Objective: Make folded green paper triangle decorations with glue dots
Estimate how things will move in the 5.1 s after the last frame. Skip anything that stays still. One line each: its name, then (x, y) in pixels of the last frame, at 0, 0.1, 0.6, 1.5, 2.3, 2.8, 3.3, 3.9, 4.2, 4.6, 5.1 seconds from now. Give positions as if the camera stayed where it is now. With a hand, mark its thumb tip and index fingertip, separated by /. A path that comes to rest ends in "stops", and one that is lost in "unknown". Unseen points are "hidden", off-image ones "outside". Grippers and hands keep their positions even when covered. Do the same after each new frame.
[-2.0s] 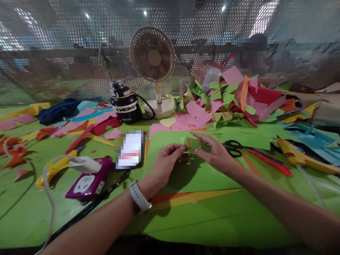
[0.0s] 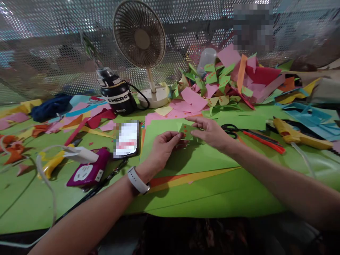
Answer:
folded green paper with orange dots: (186, 132) (186, 132) (186, 130) (182, 120) (175, 126) (175, 125) (173, 126) (168, 123) (164, 123) stops
yellow hot glue gun: (292, 134) (292, 134) (292, 134) (292, 134) (292, 134) (292, 134) (292, 134) (289, 135) (292, 133) (304, 107) (211, 133)
left hand: (183, 135)/(183, 135) (183, 135)/(183, 136) (181, 129)/(182, 134) (169, 119)/(175, 127) (186, 132)/(185, 134) (185, 131)/(186, 135) (186, 133)/(184, 135) (183, 130)/(177, 133) (180, 129)/(175, 130) (179, 128)/(174, 132) (180, 129)/(177, 136)
right hand: (190, 133)/(184, 119) (189, 133)/(185, 118) (189, 130)/(185, 115) (193, 118)/(194, 119) (207, 95)/(207, 103) (222, 90)/(220, 88) (330, 79)/(308, 80) (299, 142)/(288, 129) (301, 140)/(290, 132) (278, 118)/(276, 119) (196, 144)/(200, 144)

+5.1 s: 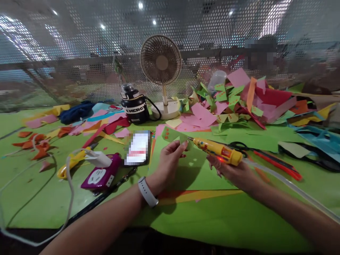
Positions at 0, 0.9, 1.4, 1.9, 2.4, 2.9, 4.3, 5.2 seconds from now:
yellow hot glue gun: (220, 151) (219, 151) (220, 151) (220, 151) (220, 151) (220, 151) (300, 161) hidden
right hand: (205, 160)/(208, 161) (205, 158)/(203, 160) (206, 158)/(201, 159) (206, 158)/(201, 158) (206, 158)/(201, 159) (207, 158)/(203, 159) (310, 164)/(295, 150) (190, 131)/(191, 127)

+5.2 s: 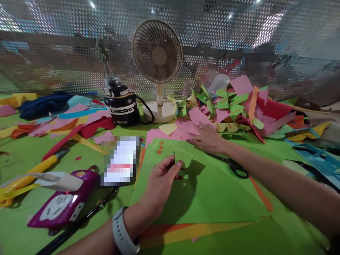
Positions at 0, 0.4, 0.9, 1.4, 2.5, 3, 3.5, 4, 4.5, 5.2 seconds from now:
folded green paper with orange dots: (172, 151) (173, 154) (175, 157) (177, 157) (182, 158) (184, 159) stops
left hand: (186, 164)/(184, 161) (186, 165)/(183, 164) (189, 169)/(188, 167) (192, 171)/(192, 166) (196, 175)/(195, 170) (198, 176)/(196, 172) (197, 173)/(196, 173) stops
right hand: (187, 141)/(187, 135) (215, 128)/(190, 139) (199, 167)/(181, 154) (191, 180)/(181, 156) (192, 167)/(191, 158) (193, 166)/(191, 156) (195, 163)/(192, 155) (195, 165)/(192, 156) (197, 164)/(193, 156) (196, 167)/(194, 155)

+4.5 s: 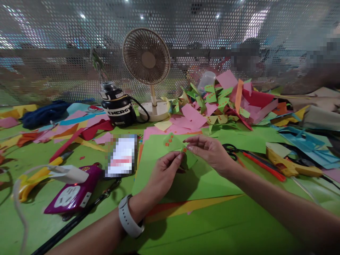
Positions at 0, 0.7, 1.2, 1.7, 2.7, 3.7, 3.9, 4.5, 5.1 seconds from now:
folded green paper with orange dots: (177, 146) (178, 146) (178, 147) (176, 146) (177, 146) (167, 143) stops
yellow hot glue gun: (286, 165) (286, 165) (286, 165) (286, 165) (286, 165) (286, 165) (286, 165) (280, 163) (253, 144)
left hand: (187, 156)/(187, 160) (186, 156)/(187, 159) (187, 156)/(188, 160) (189, 159)/(190, 162) (188, 158)/(186, 160) (183, 152)/(178, 152) (183, 153)/(178, 152) (183, 154)/(177, 152) (184, 153)/(179, 155)
right hand: (187, 149)/(185, 143) (187, 151)/(185, 143) (187, 148)/(185, 140) (182, 153)/(181, 138) (194, 132)/(195, 127) (227, 199)/(231, 198) (252, 188)/(260, 200) (299, 173)/(273, 152) (241, 154)/(234, 156)

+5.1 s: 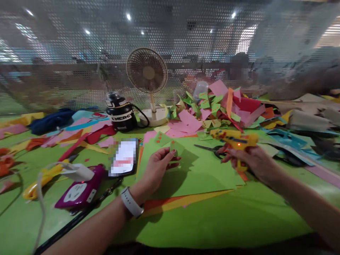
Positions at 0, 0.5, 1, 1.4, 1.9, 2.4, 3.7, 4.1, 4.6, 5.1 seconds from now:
yellow hot glue gun: (237, 141) (201, 153) (200, 152) (201, 152) (201, 152) (201, 152) (200, 154) (236, 154) (287, 163) (285, 165)
right hand: (228, 150)/(224, 153) (190, 162)/(186, 157) (189, 162)/(187, 158) (190, 162)/(187, 156) (190, 162)/(186, 156) (190, 161)/(186, 154) (192, 161)/(198, 163) (242, 162)/(233, 151) (288, 169)/(281, 158) (264, 151)/(254, 145)

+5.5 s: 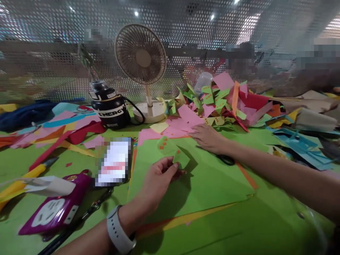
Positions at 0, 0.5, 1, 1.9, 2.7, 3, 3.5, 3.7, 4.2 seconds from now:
folded green paper with orange dots: (173, 152) (175, 152) (176, 152) (179, 153) (180, 154) (180, 155) (175, 152) (177, 152) (173, 150)
left hand: (183, 165)/(180, 163) (184, 165)/(183, 165) (183, 166)/(185, 166) (185, 168)/(187, 172) (186, 168)/(187, 172) (187, 169)/(189, 171) (184, 164)/(182, 166) (185, 165)/(186, 167) (183, 161)/(180, 163)
right hand: (194, 139)/(186, 135) (185, 136)/(182, 130) (185, 126)/(180, 122) (174, 140)/(170, 135) (175, 138)/(171, 131) (176, 139)/(173, 129) (190, 139)/(183, 133) (186, 138)/(179, 131) (172, 142)/(169, 135)

